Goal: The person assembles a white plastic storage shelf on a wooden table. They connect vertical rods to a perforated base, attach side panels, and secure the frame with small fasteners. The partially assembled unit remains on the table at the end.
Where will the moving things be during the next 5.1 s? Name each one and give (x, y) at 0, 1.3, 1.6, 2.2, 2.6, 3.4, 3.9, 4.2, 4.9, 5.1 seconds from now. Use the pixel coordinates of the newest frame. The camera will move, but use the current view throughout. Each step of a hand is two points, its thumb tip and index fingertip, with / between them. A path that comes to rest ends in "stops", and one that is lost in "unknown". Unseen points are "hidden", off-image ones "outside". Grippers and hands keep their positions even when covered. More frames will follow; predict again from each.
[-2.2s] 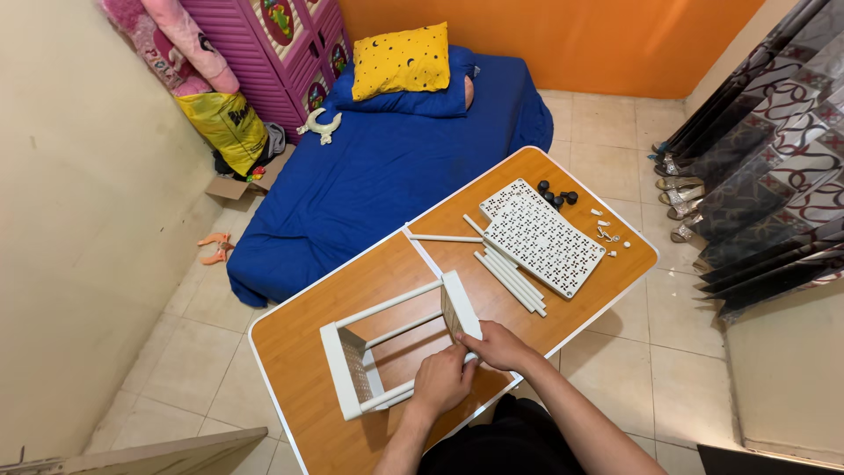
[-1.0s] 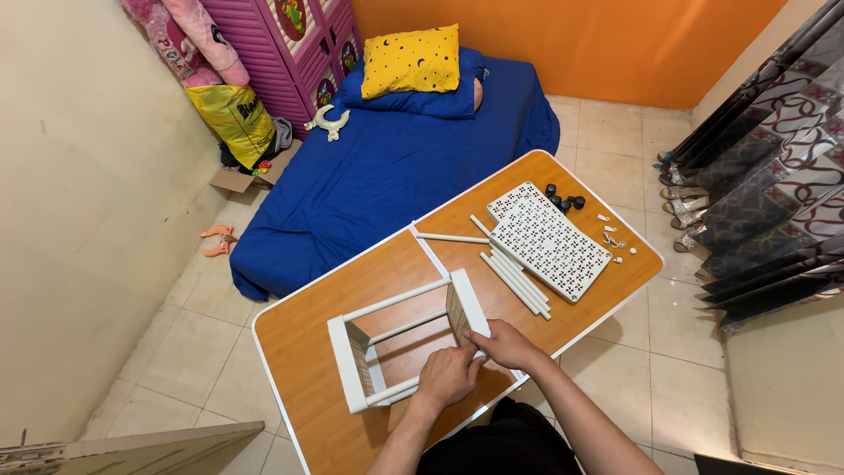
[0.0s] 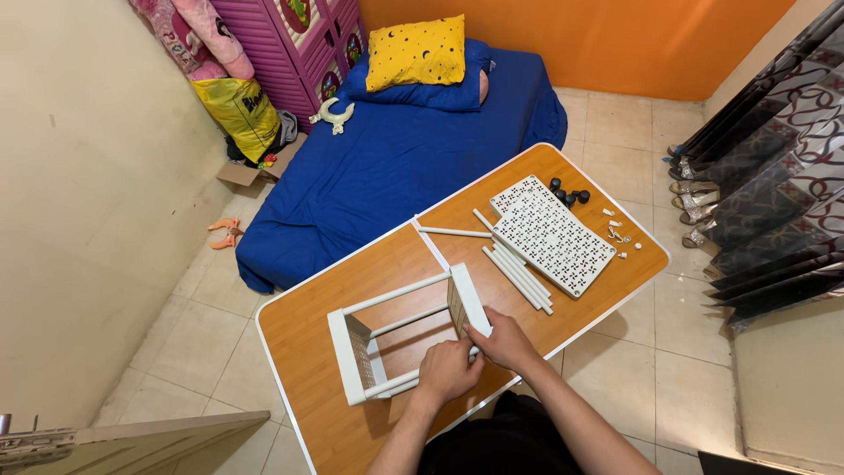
partly assembled white plastic shelf frame: (410, 332) (406, 312) stops
left hand: (480, 356)/(470, 357) (430, 370)/(435, 331) (454, 333)/(405, 300) (474, 342)/(443, 317) (454, 323)/(402, 300) (493, 353)/(453, 327) (489, 353)/(451, 327) (456, 322)/(405, 298) (457, 324)/(406, 302) (491, 352)/(452, 324)
right hand: (466, 327)/(470, 314) (459, 357)/(455, 356) (477, 336)/(468, 338) (474, 341)/(463, 339) (473, 341)/(462, 339) (475, 341)/(464, 350) (472, 338)/(459, 345) (472, 339)/(461, 346) stops

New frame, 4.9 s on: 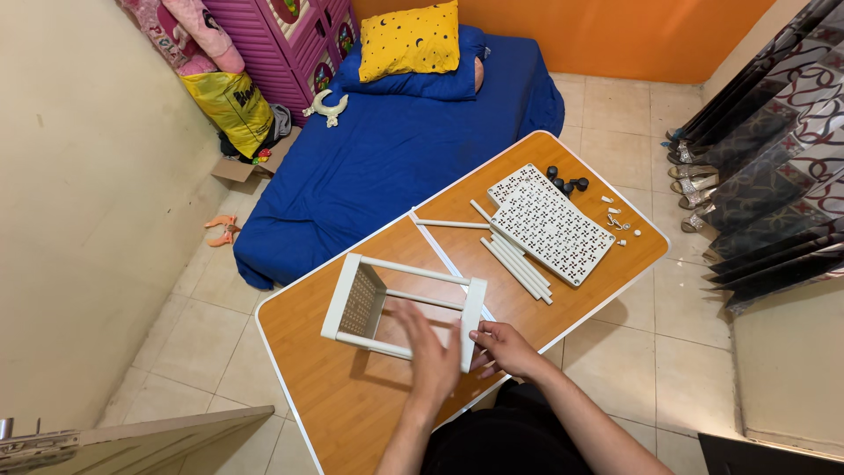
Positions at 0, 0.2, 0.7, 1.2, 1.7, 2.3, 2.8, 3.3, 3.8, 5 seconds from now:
partly assembled white plastic shelf frame: (405, 311) (405, 310) (404, 313) (404, 309) (408, 327) stops
left hand: (457, 320)/(405, 298) (492, 347)/(452, 319) (493, 363)/(448, 325) (458, 362)/(453, 351) (481, 352)/(473, 348) stops
right hand: (473, 333)/(465, 339) (472, 332)/(467, 342) (469, 331)/(462, 340) (478, 326)/(474, 337) (485, 308)/(484, 321) stops

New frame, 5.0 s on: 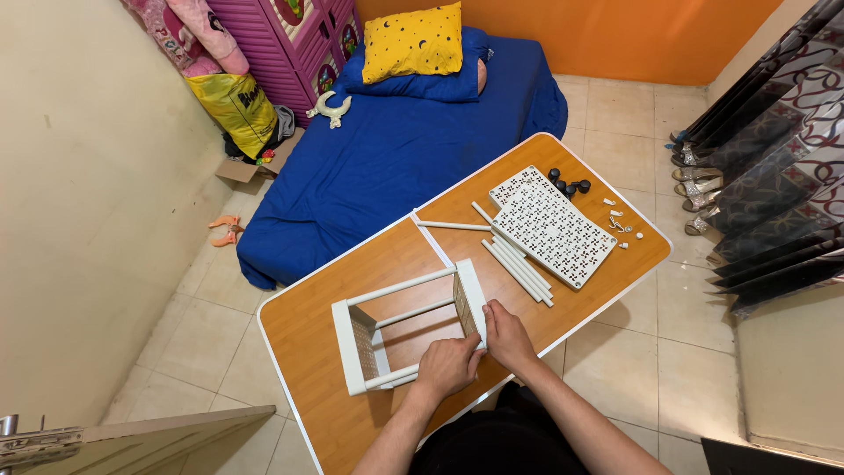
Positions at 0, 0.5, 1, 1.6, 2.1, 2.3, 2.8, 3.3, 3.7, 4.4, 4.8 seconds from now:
left hand: (482, 353)/(471, 352) (483, 353)/(472, 352) (483, 351)/(471, 353) (483, 352)/(471, 354) (484, 352)/(473, 351) (485, 352)/(473, 350) (488, 354)/(474, 352) (487, 353)/(476, 351) (488, 354)/(474, 352) (465, 357)/(461, 342) (354, 317)/(322, 304)

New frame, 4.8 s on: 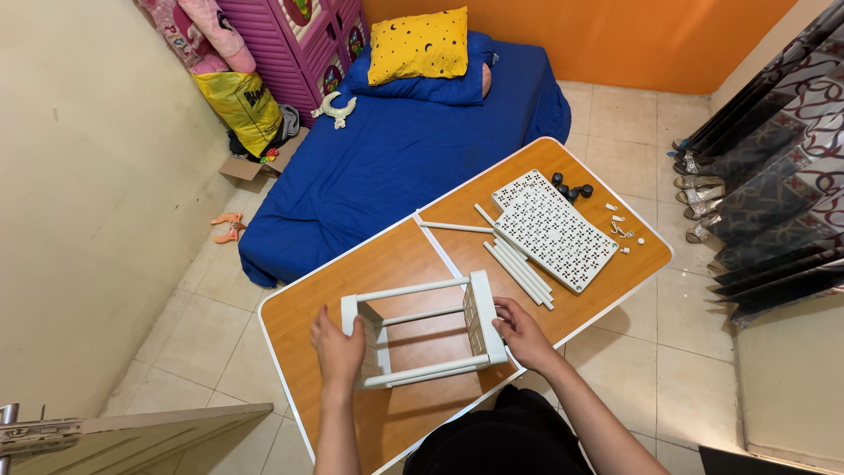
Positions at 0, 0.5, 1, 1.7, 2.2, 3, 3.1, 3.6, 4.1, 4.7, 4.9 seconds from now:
partly assembled white plastic shelf frame: (423, 330) (419, 308) (434, 316) (424, 339) (411, 340) (439, 346) (434, 349) (422, 345) stops
left hand: (356, 315)/(324, 301) (349, 323)/(338, 311) (383, 354)/(353, 339) (368, 390)/(348, 360) (416, 335)/(393, 315) (505, 319)/(485, 303) (488, 313)/(464, 310) (494, 296)/(482, 298) (493, 301)/(477, 301) (499, 307)/(471, 301) (479, 294)/(449, 293)
right hand: (493, 320)/(487, 303) (496, 329)/(494, 311) (509, 347)/(505, 336) (513, 365)/(502, 355) (506, 328)/(500, 320) (501, 303)/(495, 295) (498, 306)/(493, 295) (491, 307)/(484, 290) (489, 306)/(481, 292) stops

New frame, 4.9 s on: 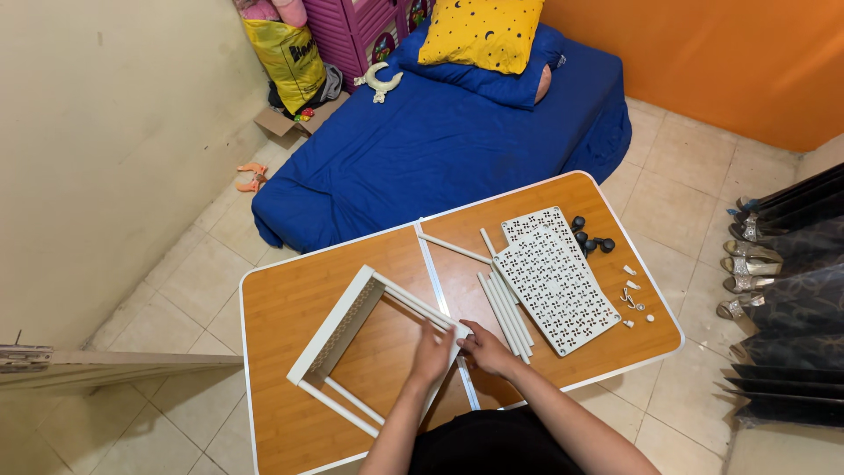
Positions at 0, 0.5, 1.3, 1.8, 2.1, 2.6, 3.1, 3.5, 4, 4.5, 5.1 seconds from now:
partly assembled white plastic shelf frame: (377, 359) (380, 359) (381, 361) (380, 357) (380, 356) (379, 360) (377, 361) (378, 363) (380, 364) (377, 343) (401, 326)
left hand: (453, 324)/(426, 312) (467, 335)/(452, 325) (467, 335)/(426, 308) (465, 334)/(445, 325) (437, 309)/(402, 303) (460, 333)/(440, 318) (459, 340)/(461, 318) (449, 330)/(458, 322) (454, 328)/(458, 321) (427, 306)/(442, 296) (461, 342)/(454, 323)
right hand: (459, 342)/(459, 323) (464, 340)/(459, 322) (467, 345)/(464, 325) (462, 338)/(459, 317) (460, 338)/(462, 319) (463, 341)/(461, 320) (462, 343)/(462, 322) (460, 341)/(463, 320) (462, 341)/(463, 323) (450, 322)/(448, 294) (479, 341)/(464, 314)

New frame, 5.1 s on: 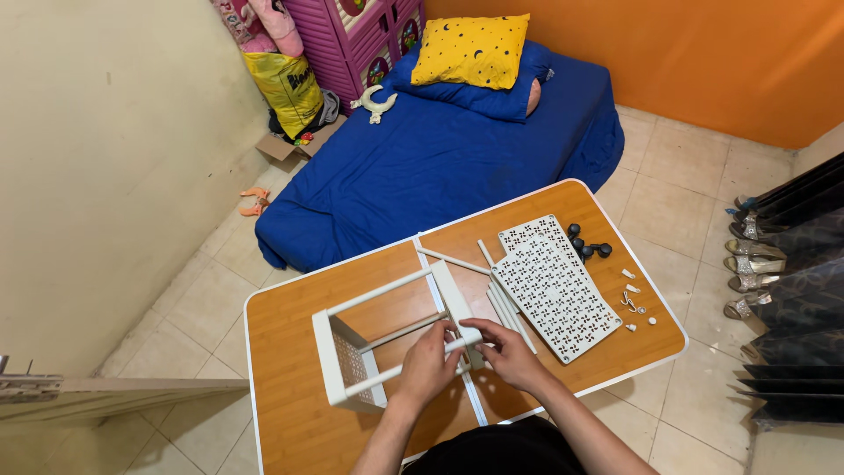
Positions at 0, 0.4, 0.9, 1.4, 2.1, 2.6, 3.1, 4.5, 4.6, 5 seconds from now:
partly assembled white plastic shelf frame: (400, 336) (408, 346) stops
left hand: (460, 350)/(452, 332) (480, 367)/(467, 365) stops
right hand: (478, 349)/(462, 322) (487, 352)/(491, 347) (476, 345)/(479, 352) (475, 343)/(477, 350) stops

